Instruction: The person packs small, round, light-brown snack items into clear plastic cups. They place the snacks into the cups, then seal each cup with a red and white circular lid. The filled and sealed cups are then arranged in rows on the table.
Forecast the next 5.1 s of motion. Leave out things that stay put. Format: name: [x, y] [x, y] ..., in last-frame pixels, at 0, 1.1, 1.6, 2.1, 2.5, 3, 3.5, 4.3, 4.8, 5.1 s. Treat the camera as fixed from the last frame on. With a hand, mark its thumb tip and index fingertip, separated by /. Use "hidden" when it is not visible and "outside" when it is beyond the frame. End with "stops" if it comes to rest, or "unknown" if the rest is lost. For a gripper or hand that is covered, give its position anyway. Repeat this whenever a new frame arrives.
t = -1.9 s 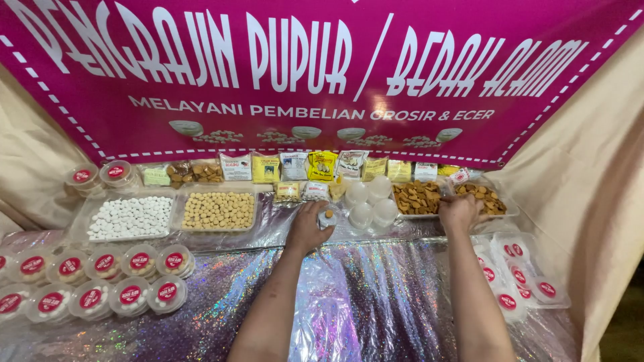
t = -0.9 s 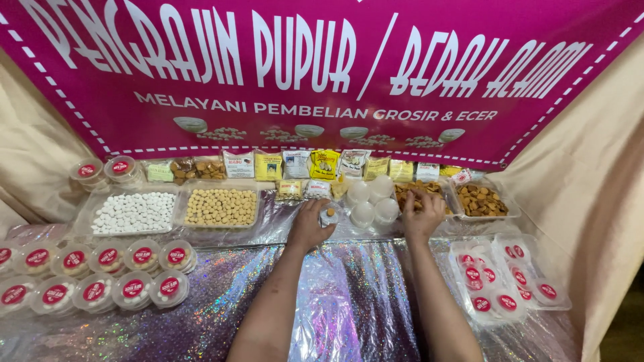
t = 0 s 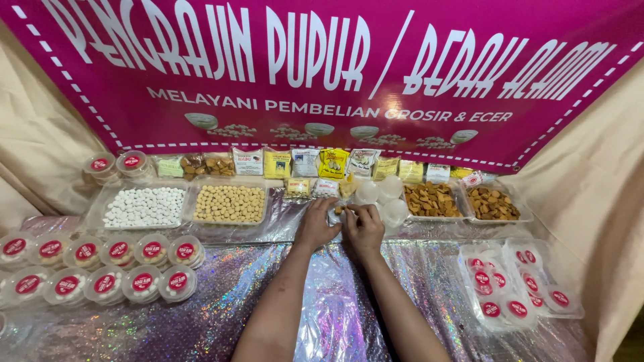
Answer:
right hand: [347, 208]/[349, 206] [345, 220]/[342, 218] [345, 227]/[340, 214] [343, 227]/[338, 220] [343, 228]/[339, 221] [342, 229]/[338, 222] [343, 229]/[340, 219] [341, 229]/[337, 222] [343, 228]/[342, 213] [342, 228]/[341, 213]

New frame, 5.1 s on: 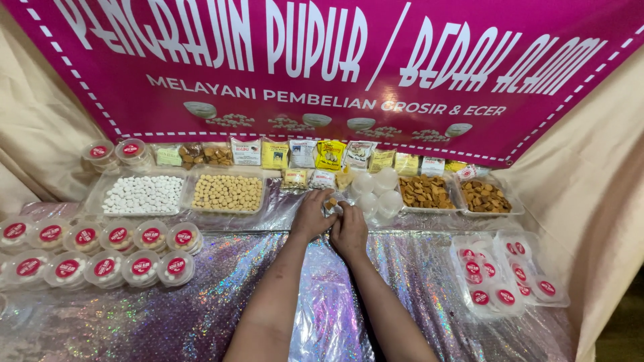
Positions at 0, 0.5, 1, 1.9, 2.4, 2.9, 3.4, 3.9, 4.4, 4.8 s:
light-brown snack piece: hidden hidden hidden hidden hidden [439, 189] [447, 187] [408, 180] [343, 196] [337, 203]
right hand: [338, 218]/[338, 203] [339, 218]/[338, 203] [340, 218]/[338, 205] [442, 196]/[446, 193] [434, 199]/[438, 197] [437, 196]/[439, 198] [442, 190]/[446, 191] [406, 180]/[406, 181] [348, 196]/[345, 194] [345, 200]/[343, 201]

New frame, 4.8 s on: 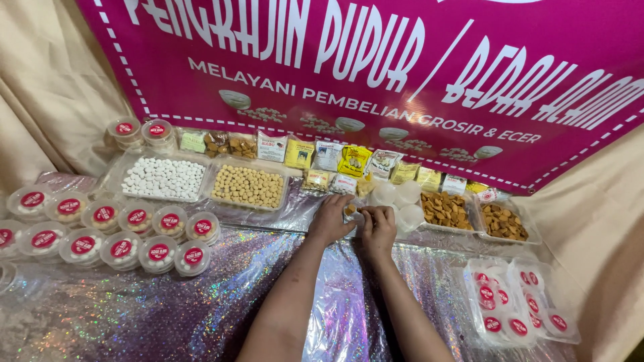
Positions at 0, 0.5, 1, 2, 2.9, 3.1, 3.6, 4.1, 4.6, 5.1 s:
left hand: [355, 224]/[353, 197] [355, 224]/[353, 197] [356, 224]/[354, 197] [354, 224]/[353, 197] [354, 225]/[354, 197] [354, 225]/[353, 198] [354, 223]/[350, 197] [343, 221]/[342, 193] stops
right hand: [367, 209]/[365, 209] [360, 214]/[357, 216] [363, 216]/[360, 211] [359, 225]/[353, 217] [363, 225]/[360, 213] [364, 226]/[363, 213] [363, 227]/[360, 214] [359, 230]/[358, 210] [353, 228]/[356, 207] [352, 228]/[355, 204]

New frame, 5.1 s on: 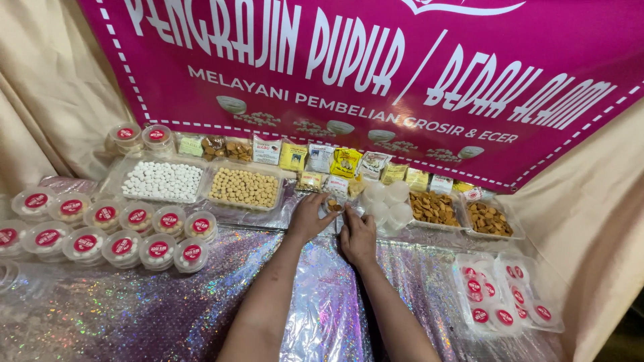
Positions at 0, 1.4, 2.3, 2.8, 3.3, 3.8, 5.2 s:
round lid with red label: hidden hidden hidden [476, 264] [488, 259] [457, 226] [335, 195]
right hand: [344, 226]/[345, 202] [494, 260]/[491, 266] [479, 267]/[474, 262] [482, 271]/[483, 259] [506, 253]/[501, 259] [473, 214]/[463, 225] [341, 189]/[343, 191]

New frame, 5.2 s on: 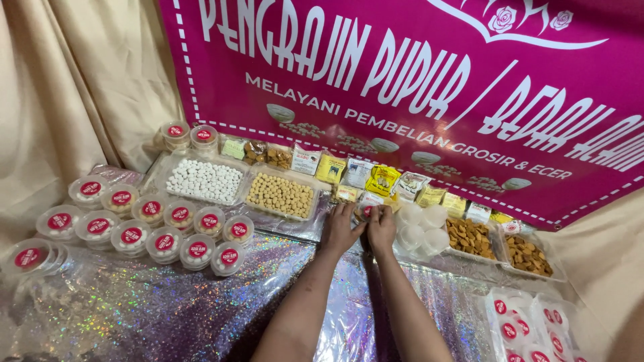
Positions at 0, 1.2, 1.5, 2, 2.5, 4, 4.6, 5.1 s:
round lid with red label: [368, 211] [362, 215] [362, 215] [364, 215] [359, 213] [349, 214] stops
left hand: [366, 226]/[356, 207] [360, 220]/[354, 208] [361, 221]/[354, 210] [359, 221]/[360, 206] [352, 212]/[355, 206] [351, 199]/[351, 210] [342, 201]/[345, 209] [354, 205]/[350, 217]
right hand: [375, 206]/[376, 208] [372, 210]/[374, 212] [374, 211]/[375, 213] [377, 211]/[376, 211] [369, 198]/[358, 213] [353, 196]/[349, 207] [357, 203]/[344, 215] [355, 201]/[348, 218]

